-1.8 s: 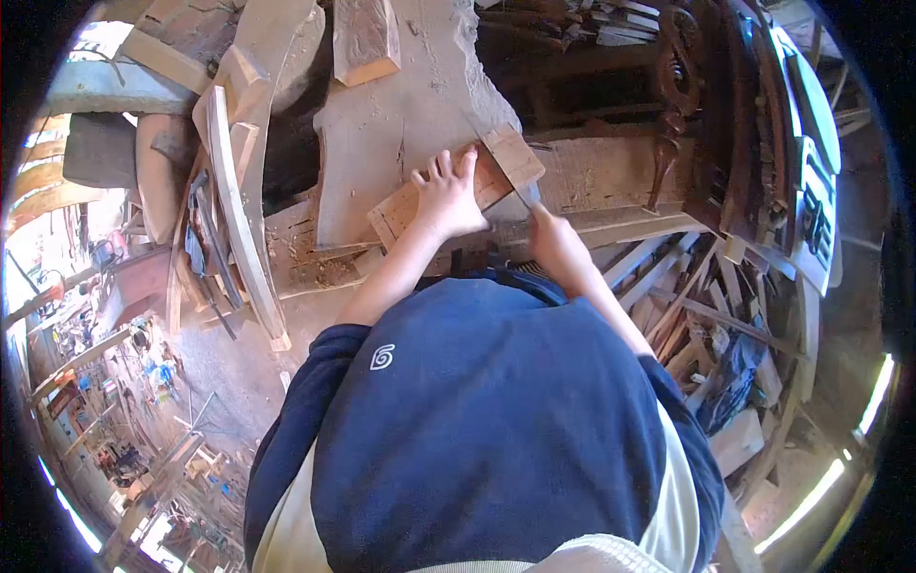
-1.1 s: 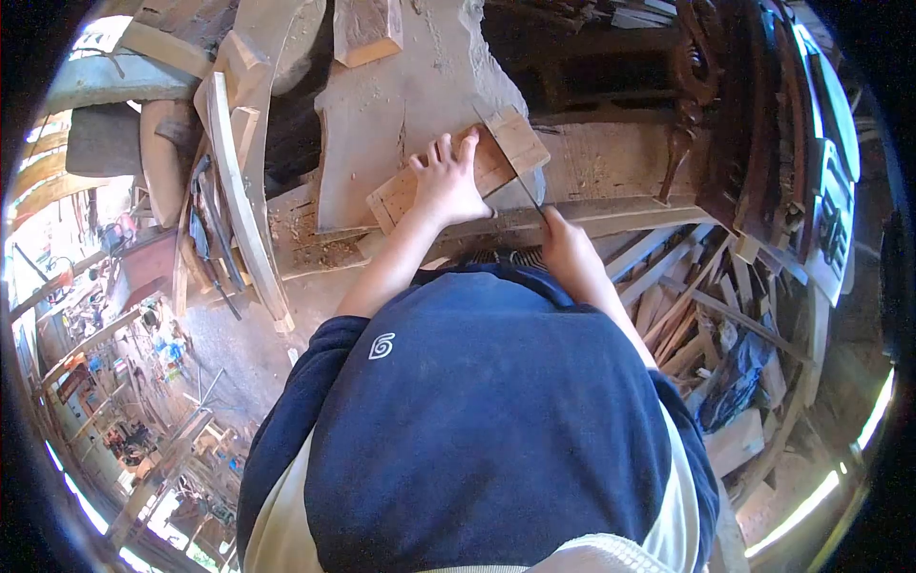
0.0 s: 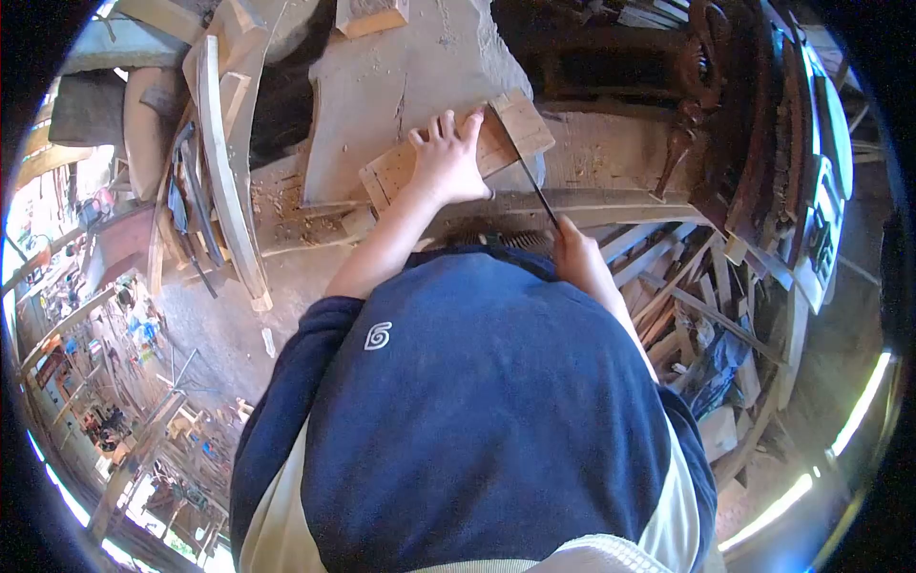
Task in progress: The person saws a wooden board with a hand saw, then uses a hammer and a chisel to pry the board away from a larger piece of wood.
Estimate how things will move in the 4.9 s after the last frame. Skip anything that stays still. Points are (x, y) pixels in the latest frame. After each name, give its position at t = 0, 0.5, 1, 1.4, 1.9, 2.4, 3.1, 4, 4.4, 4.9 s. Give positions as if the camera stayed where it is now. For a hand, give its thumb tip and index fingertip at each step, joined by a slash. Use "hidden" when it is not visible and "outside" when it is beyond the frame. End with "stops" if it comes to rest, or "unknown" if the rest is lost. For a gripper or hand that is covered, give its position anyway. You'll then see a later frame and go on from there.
thin metal hand saw blade: (527, 168) (521, 154) (515, 145) (489, 110) (497, 120) (489, 111) (531, 165) (508, 134) (502, 124) (513, 141)
right hand: (557, 234)/(559, 229) (549, 219)/(551, 217) (544, 207)/(546, 208) (523, 171)/(525, 168) (527, 187)/(532, 188) (519, 172)/(527, 174) (559, 237)/(564, 241) (542, 203)/(547, 203) (530, 189)/(534, 189) (541, 209)/(546, 211)

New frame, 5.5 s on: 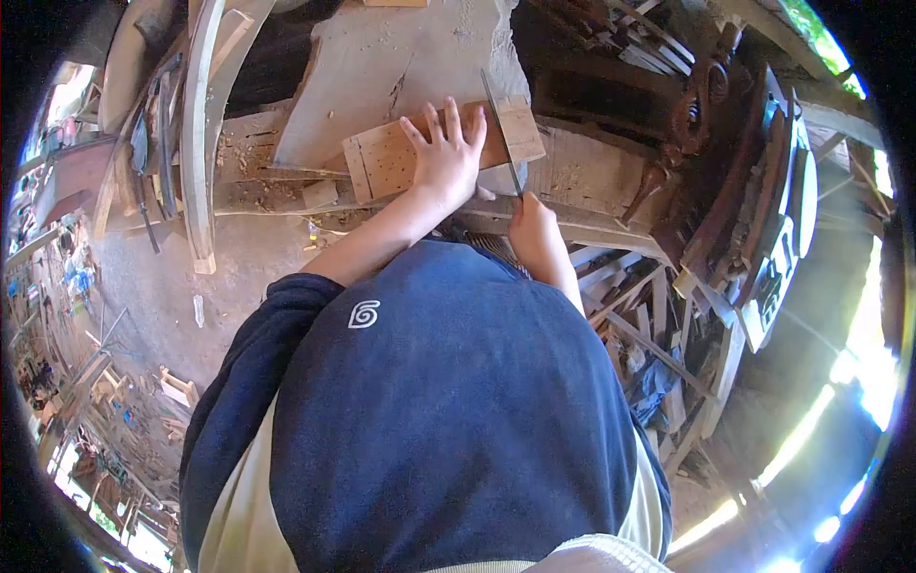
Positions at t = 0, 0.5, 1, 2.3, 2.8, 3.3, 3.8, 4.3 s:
thin metal hand saw blade: (502, 135) (498, 119) (501, 128) (514, 175) (511, 165) (507, 150) (501, 131) (496, 116)
left hand: (487, 192)/(478, 108) (474, 167)/(472, 112) (482, 191)/(473, 111) (482, 190)/(475, 114) (481, 191)/(476, 113) (485, 193)/(478, 112) (477, 183)/(474, 110) (478, 170)/(474, 110)
right hand: (516, 211)/(521, 214) (507, 187)/(511, 194) (515, 196)/(518, 202) (529, 243)/(529, 245) (521, 229)/(524, 232) (521, 215)/(523, 219) (516, 204)/(520, 205) (512, 190)/(515, 192)

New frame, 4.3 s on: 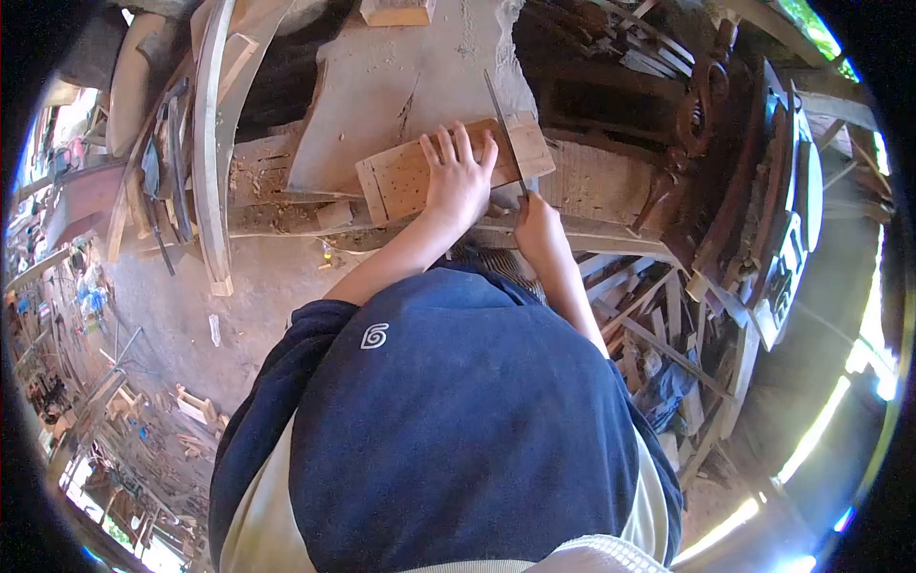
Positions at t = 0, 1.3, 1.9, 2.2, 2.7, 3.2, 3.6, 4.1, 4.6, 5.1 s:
thin metal hand saw blade: (505, 133) (509, 144) (517, 162) (501, 125) (510, 146) (519, 170) (545, 234) (612, 217) (601, 183) (611, 195)
left hand: (490, 188)/(483, 129) (494, 201)/(487, 135) (490, 195)/(483, 133) (484, 182)/(483, 126) (486, 192)/(487, 135) (490, 197)/(489, 134) (505, 210)/(493, 135) (556, 224)/(554, 154) (600, 298)/(633, 163) (616, 200)/(610, 95)
right hand: (525, 206)/(527, 208) (528, 213)/(531, 216) (532, 227)/(535, 230) (522, 196)/(524, 200) (526, 211)/(529, 213) (531, 237)/(535, 242) (567, 305)/(568, 320) (606, 310)/(587, 327) (591, 297)/(569, 312) (595, 302)/(572, 320)

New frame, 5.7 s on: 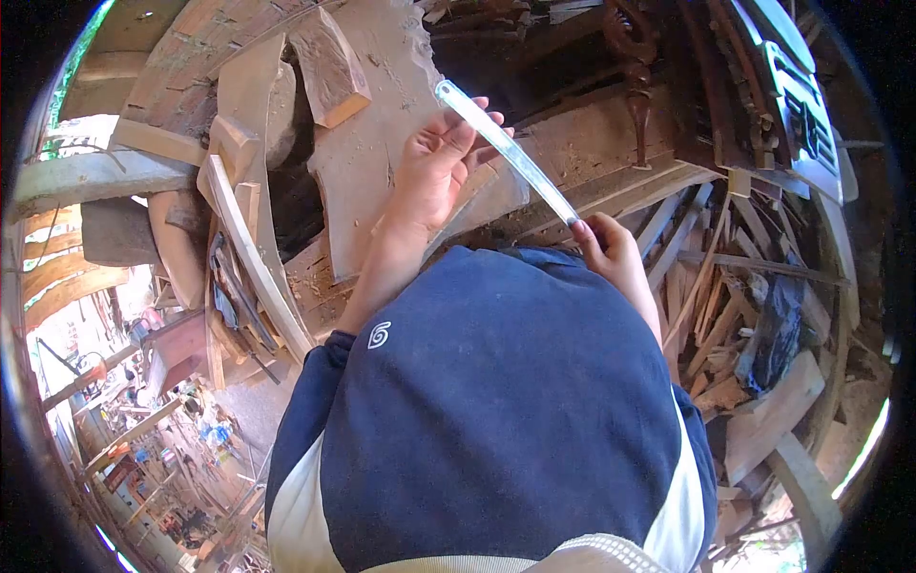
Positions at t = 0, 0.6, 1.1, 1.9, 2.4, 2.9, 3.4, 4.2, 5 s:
thin metal hand saw blade: (511, 150) (516, 162) (503, 180) (500, 169) (494, 177) (476, 158) (468, 149) (467, 149) (461, 144)
left hand: (475, 124)/(485, 109) (471, 140)/(447, 127) (490, 189)/(427, 147) (487, 226)/(449, 154) (481, 219)/(450, 155) (480, 219)/(450, 156) (469, 210)/(447, 153) stops
right hand: (575, 222)/(578, 236) (558, 225)/(561, 221) (561, 246)/(564, 240) (556, 228)/(558, 221) (540, 237)/(547, 238) (526, 223)/(531, 215) (514, 209)/(518, 201) (516, 203)/(517, 193) (512, 197)/(516, 195)

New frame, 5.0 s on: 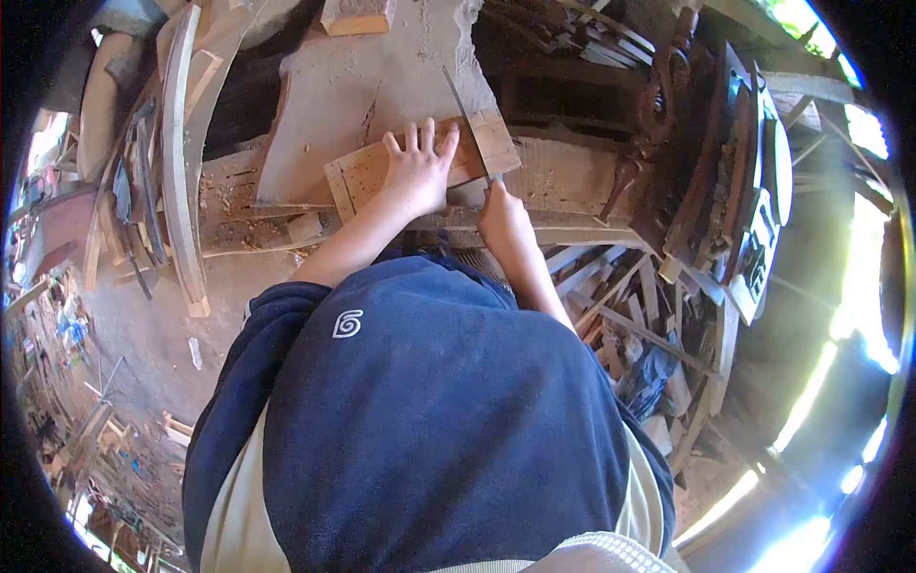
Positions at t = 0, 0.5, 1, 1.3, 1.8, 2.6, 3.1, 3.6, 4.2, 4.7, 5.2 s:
thin metal hand saw blade: (469, 125) (476, 145) (489, 180) (478, 146) (483, 160) (473, 132) (483, 153) (498, 190) (486, 162) (480, 146) (481, 148)
right hand: (492, 199)/(494, 198) (496, 219)/(497, 212) (504, 248)/(507, 249) (495, 220)/(498, 216) (494, 226)/(499, 226) (492, 203)/(496, 198) (497, 222)/(501, 219) (512, 263)/(516, 257) (505, 233)/(507, 231) (495, 217)/(500, 215) (498, 222)/(504, 213)

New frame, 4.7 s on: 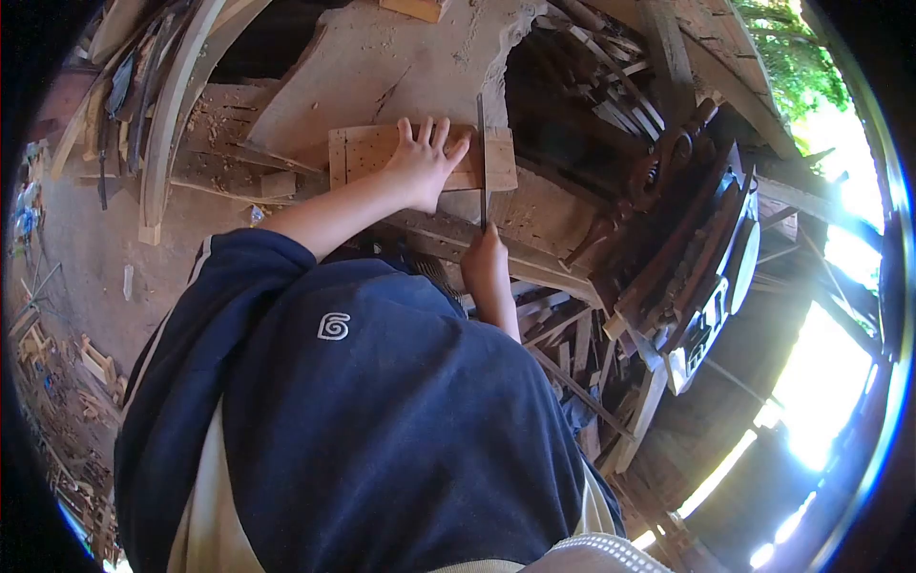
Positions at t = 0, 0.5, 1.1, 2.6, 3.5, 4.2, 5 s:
thin metal hand saw blade: (482, 162) (483, 164) (488, 206) (486, 158) (485, 150) (491, 206) (487, 214)
right hand: (474, 233)/(478, 232) (476, 238)/(483, 232) (487, 277)/(491, 276) (484, 227)/(485, 230) (484, 222)/(485, 221) (486, 258)/(488, 251) (481, 277)/(484, 273)

